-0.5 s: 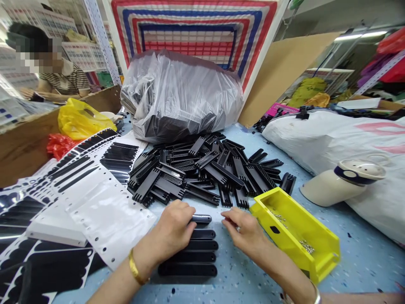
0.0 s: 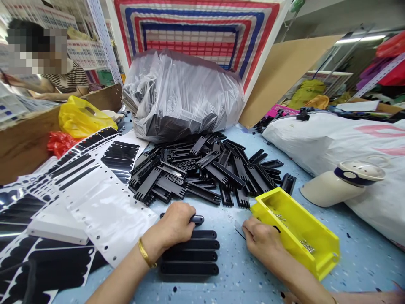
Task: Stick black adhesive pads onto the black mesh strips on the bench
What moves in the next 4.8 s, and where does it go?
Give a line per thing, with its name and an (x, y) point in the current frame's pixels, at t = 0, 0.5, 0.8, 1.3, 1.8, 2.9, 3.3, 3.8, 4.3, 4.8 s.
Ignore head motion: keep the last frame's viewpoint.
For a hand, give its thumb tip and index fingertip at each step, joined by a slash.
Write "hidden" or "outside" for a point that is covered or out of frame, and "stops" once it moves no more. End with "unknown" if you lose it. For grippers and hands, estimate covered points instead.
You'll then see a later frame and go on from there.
thin metal pick tool: (241, 235) (241, 229) (220, 219) (209, 219) (210, 223) (217, 217) (219, 215) hidden hidden hidden
left hand: (192, 224)/(191, 224) (198, 224)/(194, 225) (198, 224)/(194, 226) (197, 225)/(193, 226) (197, 225)/(193, 226) (197, 224)/(193, 226) (198, 223)/(194, 227) (197, 224)/(196, 226) (182, 224)/(182, 222) (181, 223)/(182, 223)
right hand: (245, 224)/(245, 236) (244, 227)/(245, 239) (222, 221)/(217, 223) (211, 218)/(206, 225) (207, 221)/(205, 230) (207, 218)/(204, 230) (222, 217)/(220, 227) (202, 214)/(201, 222) (199, 214)/(202, 222) (198, 212)/(201, 222)

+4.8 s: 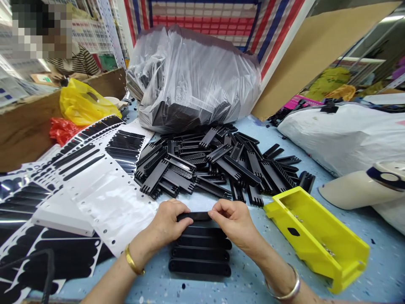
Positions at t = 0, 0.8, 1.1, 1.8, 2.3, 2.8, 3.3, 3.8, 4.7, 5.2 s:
bunch of padded black strips: (201, 252) (201, 252) (201, 252) (201, 252) (201, 252) (201, 252) (201, 252) (201, 252) (200, 257) (193, 239)
left hand: (190, 219)/(192, 219) (190, 220)/(190, 219) (190, 220)/(190, 218) (189, 220)/(191, 218) (190, 219)/(191, 218) (190, 219)/(191, 218) (200, 208)/(194, 215) (190, 213)/(190, 215) (198, 290)/(188, 217) (183, 254)/(177, 209)
right hand: (210, 210)/(213, 221) (210, 210)/(216, 218) (209, 210)/(216, 218) (209, 210)/(215, 217) (213, 206)/(216, 215) (206, 210)/(211, 219) (206, 207)/(210, 217) (209, 208)/(212, 220) (195, 228)/(197, 222) (204, 264)/(195, 209)

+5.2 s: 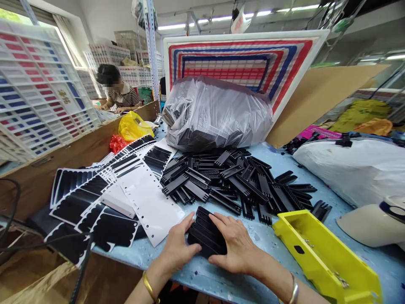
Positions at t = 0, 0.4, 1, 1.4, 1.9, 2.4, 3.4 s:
bunch of padded black strips: (207, 235) (222, 220) (227, 230) (221, 238) (164, 274) outside outside
left hand: (198, 247)/(195, 211) (223, 229)/(214, 213) (225, 229)/(209, 206) (219, 234)/(216, 220) (158, 277)/(162, 256) outside/(120, 299) outside
right hand: (214, 260)/(209, 215) (223, 219)/(214, 210) (235, 224)/(230, 228) (220, 232)/(215, 225) (167, 291)/(174, 240) outside/(126, 292) outside

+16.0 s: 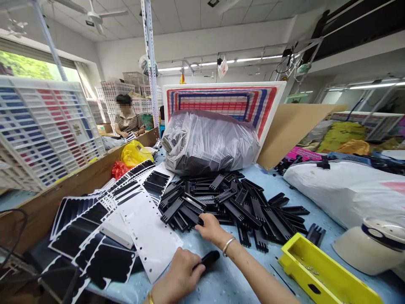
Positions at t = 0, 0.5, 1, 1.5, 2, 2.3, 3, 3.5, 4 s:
black mesh strip: (208, 261) (206, 251) (202, 252) (206, 266) (209, 274) (211, 278) (217, 280) (211, 278) (211, 278)
black mesh strip: (192, 217) (224, 247) (227, 245) (240, 260) (217, 263) (215, 264) (219, 270) (213, 268) (213, 268)
black mesh strip: (172, 210) (172, 210) (172, 210) (172, 210) (172, 210) (172, 210) (172, 210) (174, 204) (199, 229)
left hand: (200, 267)/(200, 273) (199, 249)/(200, 258) (187, 262)/(193, 258) (193, 259)/(196, 260) (199, 253)/(198, 264) (205, 283)/(202, 271) (197, 280)/(203, 270) (169, 219)/(169, 215) (190, 243)/(190, 237)
right hand: (198, 226)/(200, 226) (239, 249)/(243, 262) (233, 256)/(234, 257) (256, 273)/(256, 278) (224, 288)/(223, 259) (222, 289)/(218, 258) (239, 294)/(233, 276) (218, 251)/(215, 244) (220, 226)/(217, 225)

